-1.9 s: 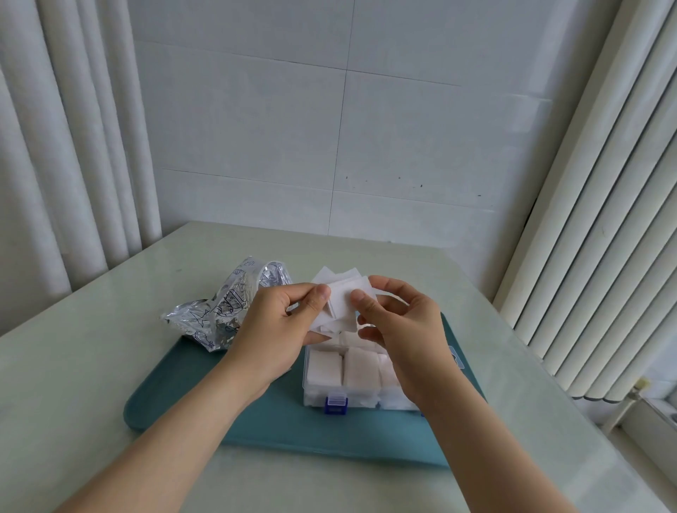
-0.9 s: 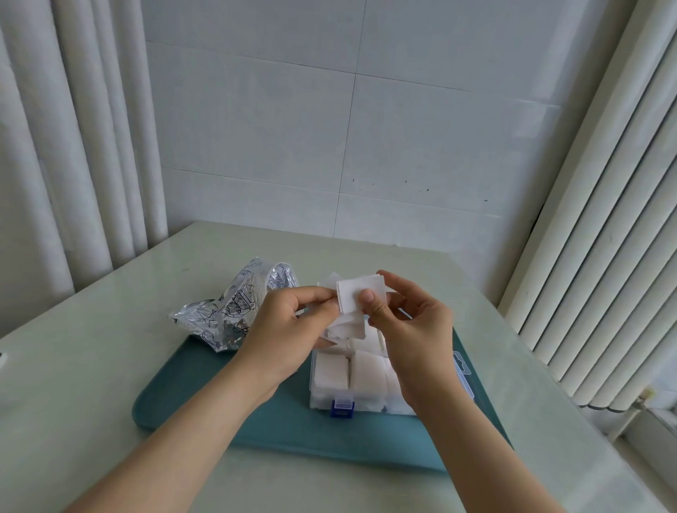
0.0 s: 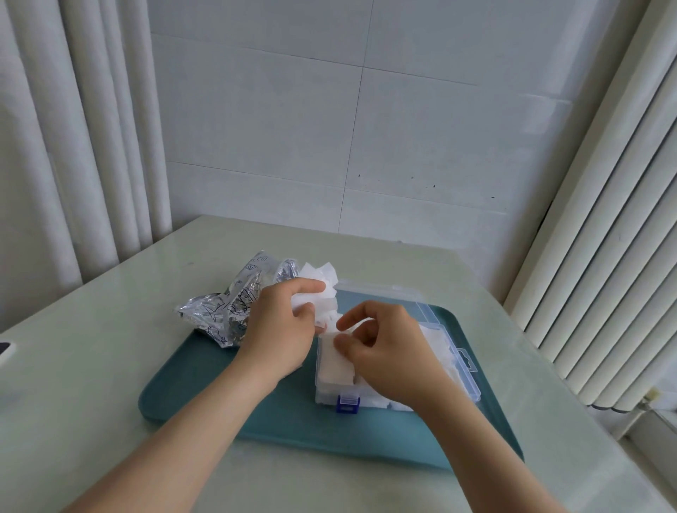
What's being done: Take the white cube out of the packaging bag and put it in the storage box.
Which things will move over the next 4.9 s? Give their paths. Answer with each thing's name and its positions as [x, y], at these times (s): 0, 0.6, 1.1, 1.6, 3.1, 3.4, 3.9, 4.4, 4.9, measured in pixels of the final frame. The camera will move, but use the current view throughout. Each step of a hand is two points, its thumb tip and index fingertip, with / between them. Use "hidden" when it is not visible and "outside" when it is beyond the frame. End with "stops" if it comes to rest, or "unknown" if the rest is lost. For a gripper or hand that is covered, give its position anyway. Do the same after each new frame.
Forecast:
bunch of white square pads: [316, 291] [319, 287] [319, 288] [321, 289] [343, 291] [341, 288] [346, 296] [349, 293] [336, 281]
left hand: [300, 304]/[325, 281] [302, 302]/[328, 280] [304, 302]/[327, 276] [305, 302]/[329, 277] [325, 290]/[339, 271] [323, 287]/[335, 268] [324, 288]/[348, 274] [331, 289]/[352, 275] [319, 290]/[325, 253]
right hand: [343, 334]/[341, 330] [327, 368]/[327, 369] [348, 373]/[344, 387] [338, 386]/[336, 391] [353, 309]/[357, 299] [358, 299]/[362, 303] [351, 309]/[359, 304] [355, 302]/[364, 294] [378, 294]/[381, 290]

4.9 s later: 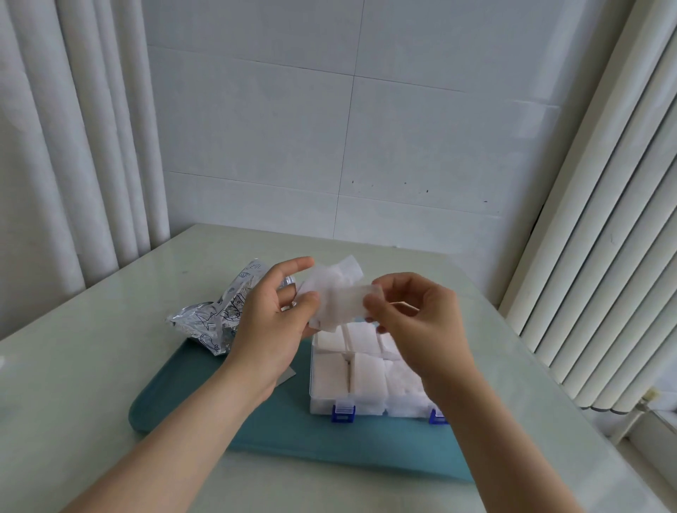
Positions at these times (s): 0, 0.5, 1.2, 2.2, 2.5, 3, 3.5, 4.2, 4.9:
bunch of white square pads: [328, 288] [330, 312] [343, 325] [338, 320] [332, 309] [326, 320] [331, 317] [336, 317] [337, 317]
small stack of white square pads: [352, 304] [352, 300] [348, 306] [378, 285] [383, 310] [367, 340] [404, 324] [395, 335] [393, 339]
left hand: [311, 297]/[316, 261] [328, 302]/[338, 283] [338, 313]/[345, 288] [321, 316]/[333, 308] [325, 316]/[335, 302] [314, 324]/[326, 302] [318, 324]/[334, 306] [325, 331]/[340, 311] [325, 332]/[340, 312]
right hand: [370, 300]/[373, 297] [363, 301]/[375, 274] [364, 308]/[369, 289] [387, 290]/[385, 289] [397, 303]/[389, 297] [381, 324]/[378, 318] [415, 302]/[401, 296] [378, 333]/[380, 316] [399, 326]/[387, 321]

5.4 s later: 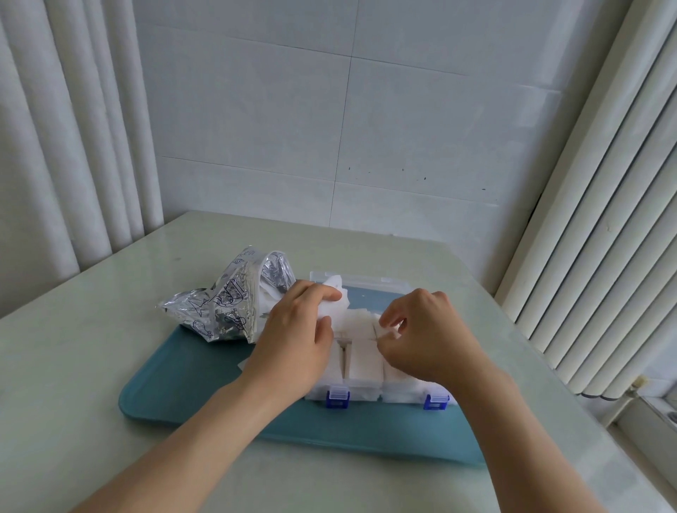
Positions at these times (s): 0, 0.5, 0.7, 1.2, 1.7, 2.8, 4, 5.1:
bunch of white square pads: [332, 303] [331, 300] [330, 291] [341, 295] [337, 300] [340, 302] [355, 283] [291, 255]
left hand: [320, 317]/[336, 297] [315, 311]/[335, 291] [314, 299]/[328, 280] [330, 280]/[322, 277] [325, 282]/[322, 280] [315, 289]/[320, 266] [345, 301]/[334, 275] [273, 260]/[278, 259]
right hand: [389, 334]/[378, 329] [370, 346]/[372, 345] [362, 358]/[359, 360] [363, 290]/[366, 294] [365, 295]/[359, 296] [358, 303]/[358, 296] [375, 274]/[369, 274] [261, 363]/[270, 361]

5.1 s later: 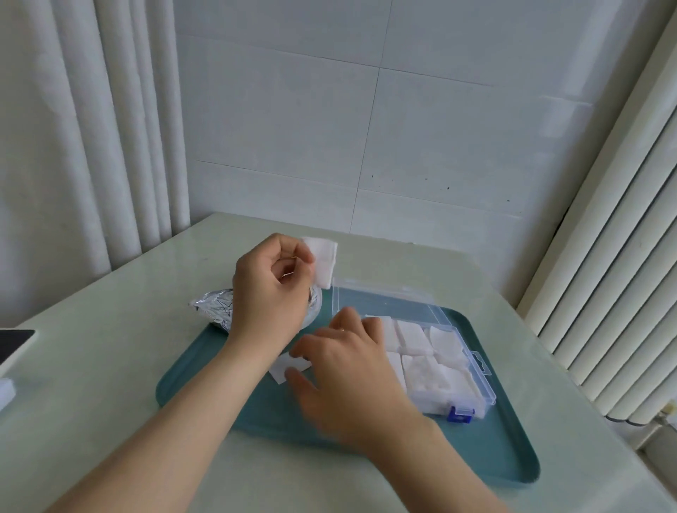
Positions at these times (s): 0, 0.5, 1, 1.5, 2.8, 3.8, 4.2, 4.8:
silver foil bag: [224, 307] [224, 307] [224, 307] [224, 307] [267, 307] [260, 312] [273, 310] [270, 323]
bunch of white square pads: [319, 261] [310, 264] [355, 286] [366, 296] [343, 327] hidden hidden hidden
single white square pad: [288, 366] [304, 350] [355, 293] [366, 300] hidden hidden hidden hidden
left hand: [301, 266]/[308, 265] [294, 266]/[302, 251] [334, 278]/[346, 268] [354, 288]/[361, 269] [280, 289]/[290, 271] [312, 276]/[297, 262] [279, 271]/[274, 283] [279, 266]/[258, 290]
right hand: [288, 366]/[296, 364] [309, 357]/[298, 339] [364, 294]/[364, 301] [368, 295]/[378, 298] [351, 335]/[343, 339] [350, 284]/[328, 265] [336, 277]/[321, 273] [295, 320]/[295, 302]

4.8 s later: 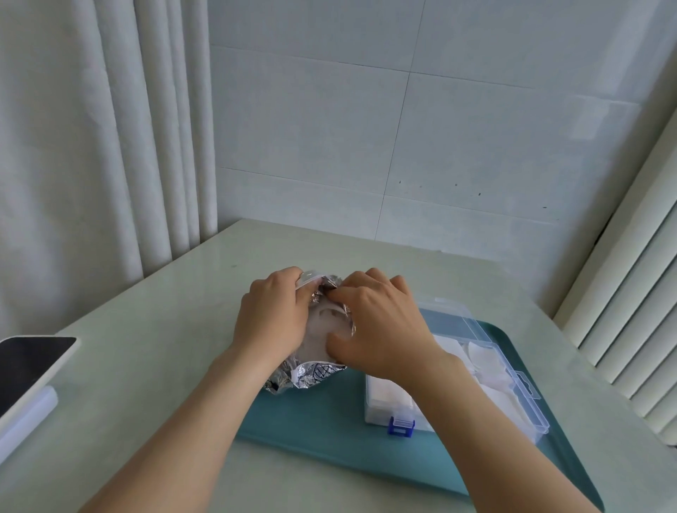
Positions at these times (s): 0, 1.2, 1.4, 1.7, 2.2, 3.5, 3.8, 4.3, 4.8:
silver foil bag: [312, 338] [303, 340] [300, 339] [296, 337] [298, 337] [303, 345] [306, 349] [307, 331] [310, 334]
bunch of white square pads: hidden [323, 319] [317, 322] [318, 322] [342, 301] [342, 284] [344, 284] [373, 272] [409, 270]
left hand: [314, 275]/[294, 301] [316, 290]/[296, 306] [298, 287]/[286, 298] [286, 283]/[299, 283] [316, 282]/[308, 252] [339, 314]/[320, 260] [358, 331]/[328, 264] [327, 309]/[304, 254] [351, 266]/[342, 248]
right hand: [331, 333]/[330, 313] [321, 315]/[338, 325] [316, 323]/[322, 320] [319, 335]/[318, 328] [337, 293]/[343, 284] [344, 292]/[348, 280] [343, 289]/[342, 280] [378, 281]/[379, 268] [409, 275]/[413, 261]

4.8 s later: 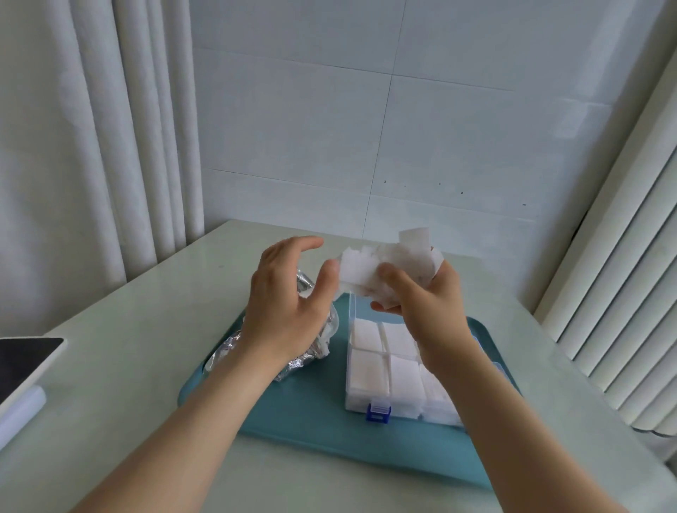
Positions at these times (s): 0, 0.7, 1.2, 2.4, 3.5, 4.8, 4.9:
bunch of white square pads: [388, 267] [379, 305] [365, 310] [371, 323] [375, 318] [381, 306] [381, 307]
left hand: [331, 263]/[324, 246] [379, 300]/[374, 289] [369, 301]/[371, 297] [381, 313]/[377, 299] [380, 329]/[390, 296] [383, 324]/[395, 278] [379, 325]/[397, 278]
right hand: [388, 271]/[392, 258] [400, 299]/[382, 302] [433, 280]/[424, 284] [423, 301]/[429, 291] [378, 343]/[401, 314] [393, 309]/[406, 302] [393, 308]/[408, 301]

